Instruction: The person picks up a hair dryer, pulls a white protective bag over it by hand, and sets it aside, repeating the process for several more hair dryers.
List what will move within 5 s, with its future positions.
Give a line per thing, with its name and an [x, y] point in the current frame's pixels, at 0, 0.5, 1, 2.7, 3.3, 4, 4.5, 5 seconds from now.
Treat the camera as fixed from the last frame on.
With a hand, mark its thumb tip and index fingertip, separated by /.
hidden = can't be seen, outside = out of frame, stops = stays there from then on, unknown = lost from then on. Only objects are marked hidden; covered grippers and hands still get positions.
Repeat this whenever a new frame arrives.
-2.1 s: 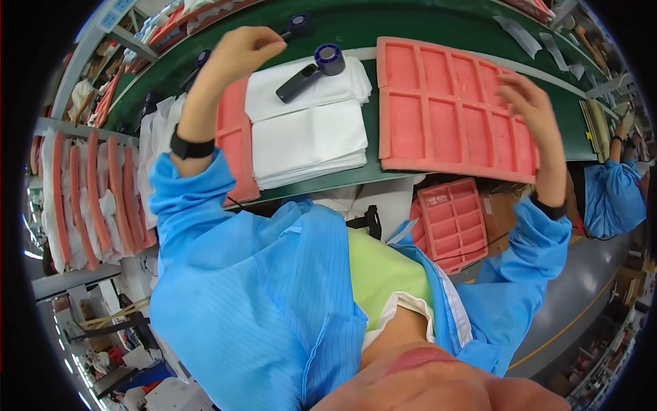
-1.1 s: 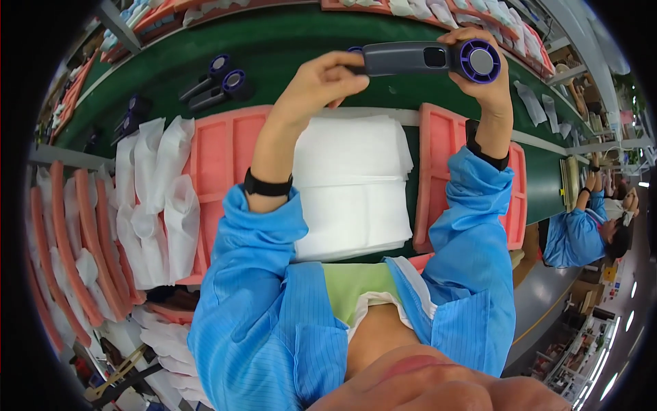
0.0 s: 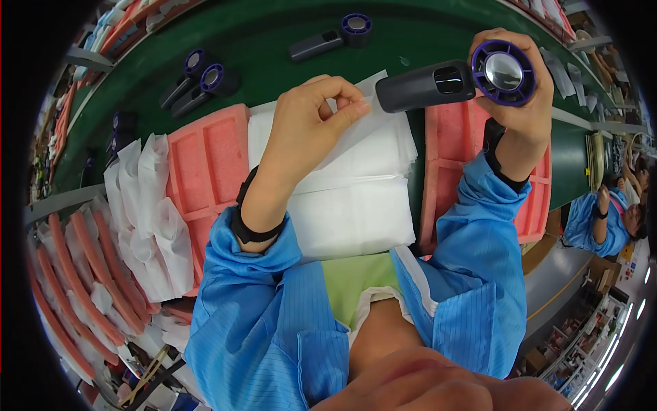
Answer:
gray and purple hair dryer: [460, 80] [403, 81] [360, 64] [391, 129] [487, 69] [242, 229] [486, 37] [517, 57]
gray and purple hair dryer: [332, 38] [332, 38] [332, 38] [332, 38] [332, 38] [332, 38] [332, 38] [404, 39]
white protective bag: [354, 118] [347, 78] [344, 54] [415, 133] [566, 150] [233, 233] [488, 38] [486, 24]
left hand: [364, 110]/[359, 106] [347, 75]/[346, 76] [386, 119]/[398, 108] [317, 72]/[304, 68] [360, 74]/[336, 59] [332, 61]/[313, 51] [391, 131]/[378, 114] [388, 149]/[380, 131]
right hand: [479, 92]/[486, 39] [422, 97]/[417, 44] [375, 83]/[374, 28] [363, 129]/[363, 91] [433, 66]/[436, 43] [382, 104]/[394, 72] [467, 39]/[476, 34] [417, 41]/[416, 25]

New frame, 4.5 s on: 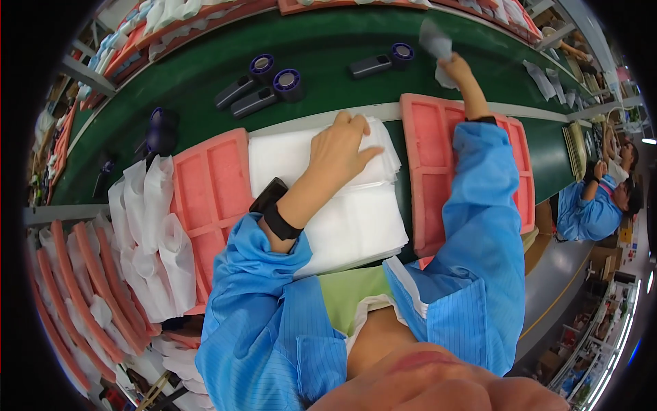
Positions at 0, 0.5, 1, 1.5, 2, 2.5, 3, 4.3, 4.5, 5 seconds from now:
gray and purple hair dryer: [439, 49] [457, 57] stops
gray and purple hair dryer: [384, 61] [370, 65] [399, 73] [417, 86] [423, 90] [361, 74] [371, 45] [372, 44] [402, 48] [430, 47]
gray and purple hair dryer: [269, 94] [269, 94] [269, 94] [269, 94] [269, 94] [269, 94] [269, 94] [269, 94] [269, 94] [335, 79]
white protective bag: [439, 49] [461, 57] stops
white protective bag: hidden hidden hidden [361, 136] [365, 129] [322, 82] [350, 72] [371, 44] [402, 48] [430, 47]
left hand: [370, 146]/[357, 132] [370, 165]/[361, 149] [359, 163]/[348, 159] [358, 159]/[349, 154] [353, 144]/[346, 140] [307, 91]/[311, 86] [369, 137]/[371, 105] [335, 110]/[321, 105] [370, 158]/[359, 147] [364, 156]/[358, 154]
right hand: [429, 56]/[437, 50] [385, 66]/[383, 52] [429, 87]/[416, 50] [447, 102]/[431, 63] [451, 108]/[433, 67] [361, 126]/[350, 78] [355, 107]/[364, 58] [381, 70]/[384, 62] [399, 67]/[411, 55] [356, 83]/[364, 59]

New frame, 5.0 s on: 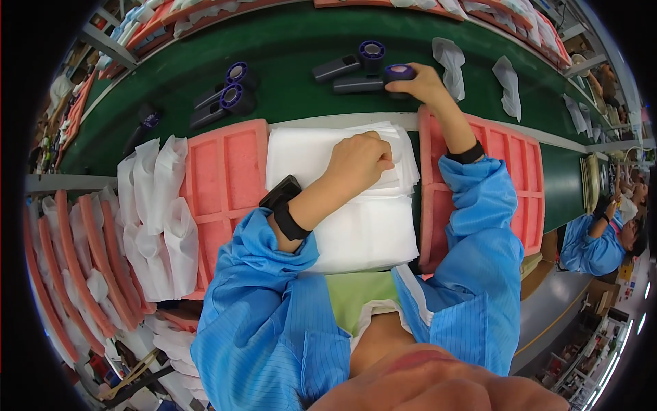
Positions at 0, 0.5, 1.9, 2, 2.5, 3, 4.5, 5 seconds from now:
gray and purple hair dryer: [376, 80] [476, 105] [424, 90] [412, 105] [386, 96] [398, 80] [508, 87] [508, 87]
gray and purple hair dryer: [350, 62] [350, 62] [350, 62] [350, 62] [350, 62] [350, 62] [426, 120] [390, 103]
white protective bag: hidden [364, 142] [391, 88] [378, 106] [379, 89] [384, 78] [508, 87] [508, 87]
white protective bag: hidden hidden hidden hidden hidden hidden [373, 114] [376, 88]
left hand: [389, 163]/[384, 160] [374, 121]/[371, 123] [399, 140]/[398, 95] [393, 135]/[390, 84] [377, 129]/[348, 95] [339, 91]/[326, 84] [368, 109]/[369, 108] [403, 148]/[415, 124]
right hand: [393, 86]/[405, 63] [480, 123]/[495, 70] [386, 117]/[404, 67] [381, 132]/[399, 74] [390, 122]/[394, 84] [411, 115]/[411, 91] [420, 148]/[417, 88] [391, 116]/[393, 67]

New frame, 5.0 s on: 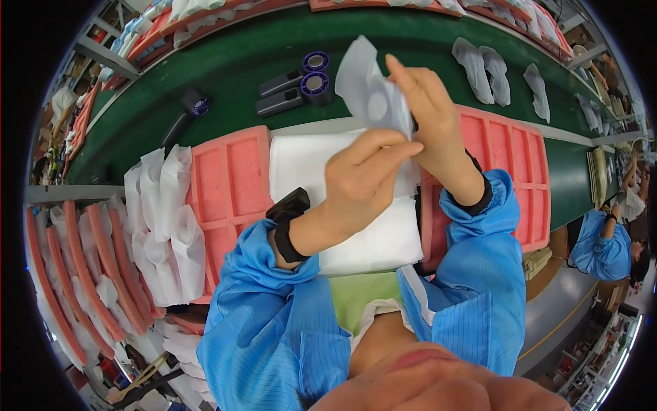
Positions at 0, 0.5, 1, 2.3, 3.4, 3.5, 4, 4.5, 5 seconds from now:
gray and purple hair dryer: [385, 105] [367, 116] [360, 101] [374, 93] [459, 71] stops
white protective bag: [372, 90] [365, 95] [363, 93] [357, 89] [459, 71] stops
left hand: [399, 150]/[409, 126] [381, 142]/[366, 80] [377, 128]/[363, 109] [318, 96]/[307, 92] [389, 179]/[383, 168] [388, 173]/[382, 165] [363, 138]/[359, 133] [353, 123]/[348, 119] [356, 126]/[351, 121]
right hand: [387, 118]/[385, 69] [378, 146]/[378, 88] [384, 123]/[392, 95] [374, 134]/[385, 112] [394, 78]/[393, 63] [393, 67]/[392, 54] [569, 147]/[551, 104] [585, 284]/[591, 258] [595, 195]/[601, 177]

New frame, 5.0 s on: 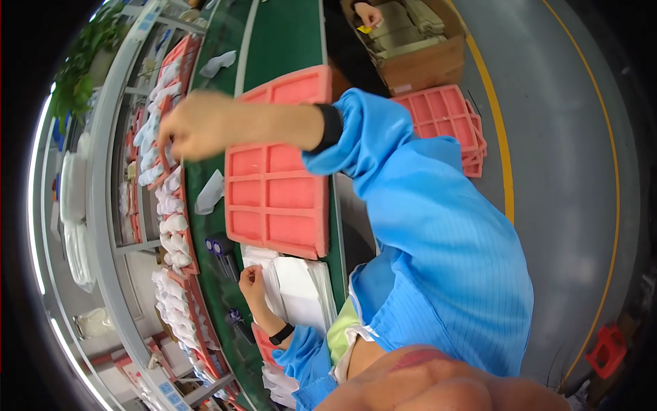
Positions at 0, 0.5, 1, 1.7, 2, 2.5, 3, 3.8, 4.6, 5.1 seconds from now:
gray and purple hair dryer: [227, 258] [227, 258] [226, 246] [187, 282] [195, 300] [204, 303] [183, 326] [199, 318] [212, 297] [206, 295]
white protective bag: hidden hidden hidden [224, 303] [200, 314] [193, 311] [182, 328] [195, 314] [202, 303] [200, 301]
left hand: [258, 266]/[256, 267] [274, 261]/[269, 268] [270, 259]/[269, 262] [236, 280]/[237, 282] [217, 297]/[218, 297] [213, 304]/[206, 301] [215, 303]/[188, 318] [227, 291]/[205, 289] [218, 294]/[212, 304] [221, 297]/[219, 305]
right hand: [178, 145]/[168, 141] [229, 84]/[230, 79] [236, 221]/[224, 213] [200, 232]/[183, 228] [223, 270]/[198, 270] [229, 276]/[200, 289] [197, 307]/[169, 310] [232, 261]/[210, 270] [237, 279]/[219, 274] [235, 286]/[219, 279]

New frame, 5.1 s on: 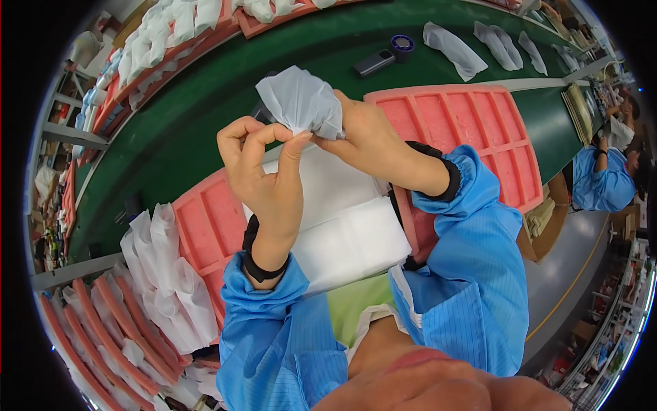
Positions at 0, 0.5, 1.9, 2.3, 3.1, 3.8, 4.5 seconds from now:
gray and purple hair dryer: [306, 105] [382, 17] [451, 48] stops
gray and purple hair dryer: [385, 55] [385, 55] [384, 107] [330, 117] [287, 137] [314, 99] [415, 45]
white protective bag: [302, 103] [382, 17] [451, 48] stops
white protective bag: hidden hidden [321, 142] [295, 111] [292, 111] [311, 95] [415, 45]
left hand: [304, 133]/[287, 134] [328, 131]/[311, 120] [321, 146]/[316, 146] [275, 114]/[274, 103] [326, 144]/[284, 98] [291, 141]/[271, 143] [364, 178]/[356, 168]
right hand: [316, 141]/[315, 104] [386, 42]/[390, 30] [401, 120]/[390, 68] [332, 141]/[311, 92] [325, 159]/[317, 98] [337, 138]/[341, 108] [354, 42]/[374, 23]

